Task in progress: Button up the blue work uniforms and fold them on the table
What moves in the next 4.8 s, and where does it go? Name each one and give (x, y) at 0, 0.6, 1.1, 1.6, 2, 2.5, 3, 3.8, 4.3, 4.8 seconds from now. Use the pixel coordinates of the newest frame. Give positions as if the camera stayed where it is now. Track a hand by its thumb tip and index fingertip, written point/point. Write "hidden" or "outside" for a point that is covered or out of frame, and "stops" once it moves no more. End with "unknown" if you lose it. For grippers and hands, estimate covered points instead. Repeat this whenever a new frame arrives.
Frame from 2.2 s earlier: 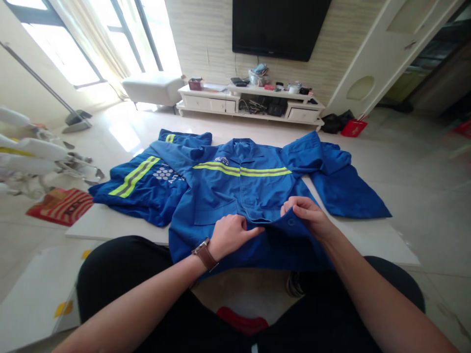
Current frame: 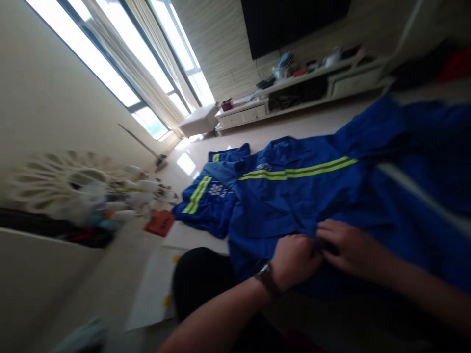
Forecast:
blue work jacket with reflective stripes and front buttons: (298, 206) (291, 204) (290, 209) (289, 207) (290, 206) (290, 207) (291, 208) (290, 207) (290, 211) (297, 211)
left hand: (321, 254)/(313, 257) (305, 243)/(308, 248) (306, 235)/(312, 238) (306, 235)/(309, 242) (307, 240)/(312, 248) (305, 235)/(311, 229) (307, 237)/(318, 241) (309, 232)/(303, 232) (296, 221)/(300, 220) (302, 229)/(304, 234)
right hand: (323, 245)/(326, 244) (317, 247)/(321, 247) (315, 239)/(333, 246) (313, 228)/(318, 235) (316, 233)/(318, 240) (316, 239)/(318, 237) (318, 237)/(319, 237) (324, 231)/(346, 239) (337, 243)/(362, 255) (324, 240)/(304, 221)

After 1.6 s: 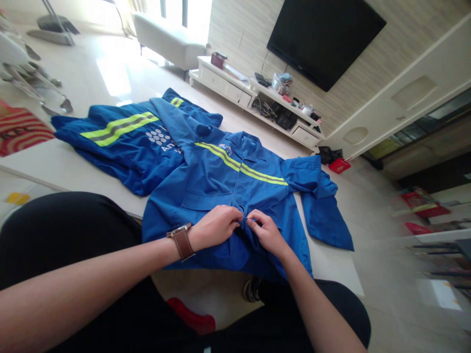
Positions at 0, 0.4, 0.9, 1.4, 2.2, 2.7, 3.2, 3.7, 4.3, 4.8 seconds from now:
left hand: (237, 224)/(237, 230) (236, 227)/(237, 235) (236, 223)/(242, 220) (237, 225)/(243, 231) (241, 222)/(236, 221) (234, 210)/(237, 210) (236, 218)/(236, 222) (237, 220)/(238, 223) (238, 217)/(243, 214) (238, 214)/(242, 212)
right hand: (246, 220)/(246, 227) (245, 224)/(243, 230) (243, 229)/(245, 228) (244, 228)/(244, 228) (255, 224)/(266, 234) (261, 235)/(272, 246) (249, 231)/(243, 212) (244, 225)/(246, 229) (251, 220)/(247, 219) (248, 218)/(244, 218)

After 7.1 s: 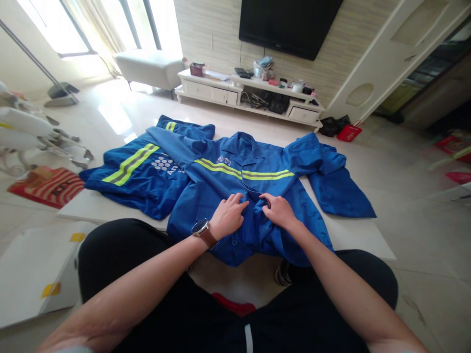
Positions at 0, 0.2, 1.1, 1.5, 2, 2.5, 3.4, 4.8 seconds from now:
left hand: (240, 214)/(250, 203) (242, 215)/(243, 210) (243, 207)/(248, 196) (243, 207)/(248, 198) (244, 209)/(249, 198) (244, 209)/(249, 200) (245, 210)/(247, 201) (245, 211)/(244, 202)
right hand: (266, 206)/(259, 198) (262, 207)/(256, 202) (252, 191)/(250, 192) (252, 194)/(250, 193) (255, 194)/(251, 192) (254, 194)/(251, 193) (251, 190)/(249, 190) (250, 191)/(250, 193)

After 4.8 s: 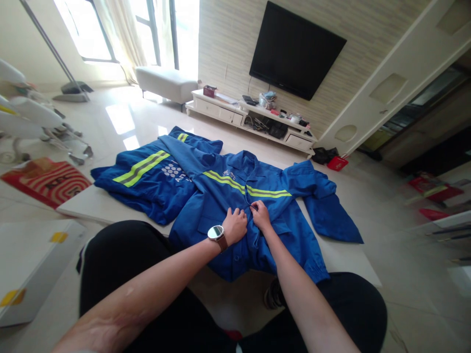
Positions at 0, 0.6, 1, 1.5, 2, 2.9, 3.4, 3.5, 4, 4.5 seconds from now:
left hand: (247, 225)/(247, 217) (246, 225)/(246, 219) (246, 226)/(246, 219) (246, 226)/(246, 219) (245, 226)/(247, 219) (246, 225)/(247, 219) (245, 225)/(246, 218) (245, 224)/(246, 219) (248, 223)/(245, 222) (253, 186)/(251, 179)
right hand: (252, 207)/(251, 208) (252, 206)/(250, 206) (251, 207)/(249, 207) (250, 206)/(249, 206) (250, 206)/(250, 207) (258, 201)/(256, 205) (246, 199)/(248, 196) (246, 197)/(246, 193) (249, 190)/(249, 190) (258, 184)/(256, 186)

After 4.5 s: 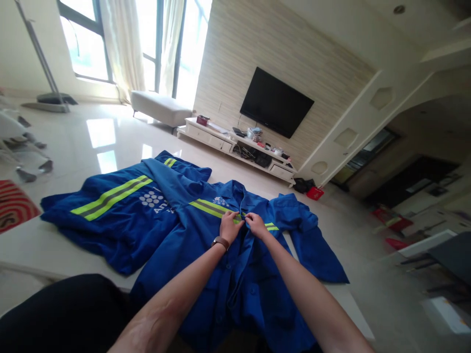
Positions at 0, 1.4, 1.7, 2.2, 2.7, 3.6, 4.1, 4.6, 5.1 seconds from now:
right hand: (247, 217)/(244, 219) (248, 217)/(244, 217) (245, 216)/(242, 215) (242, 217)/(241, 220) (243, 217)/(241, 217) (260, 208)/(261, 205) (273, 289)/(267, 257) (266, 275)/(265, 246) (268, 311)/(257, 260)

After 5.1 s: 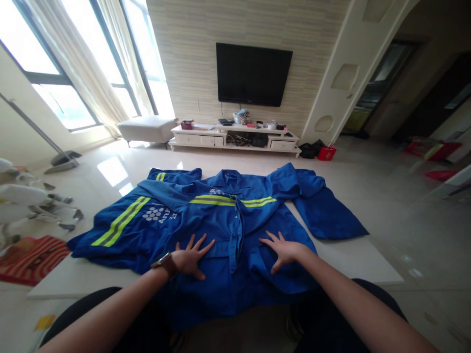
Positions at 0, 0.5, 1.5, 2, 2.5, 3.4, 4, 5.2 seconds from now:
blue work jacket with reflective stripes and front buttons: (234, 230) (233, 230) (236, 221) (237, 218) (238, 219) (236, 223) stops
left hand: (202, 284)/(213, 242) (207, 268)/(217, 232) (182, 217)/(182, 210) (178, 221)/(178, 222) (179, 223)/(178, 221) (238, 277)/(244, 271) (238, 297)/(239, 293) (248, 290)/(245, 297)
right hand: (274, 281)/(260, 239) (265, 274)/(258, 235) (300, 199)/(302, 197) (305, 167)/(305, 166) (305, 178)/(308, 173) (315, 203)/(315, 210) (252, 286)/(247, 264) (249, 278)/(247, 280)

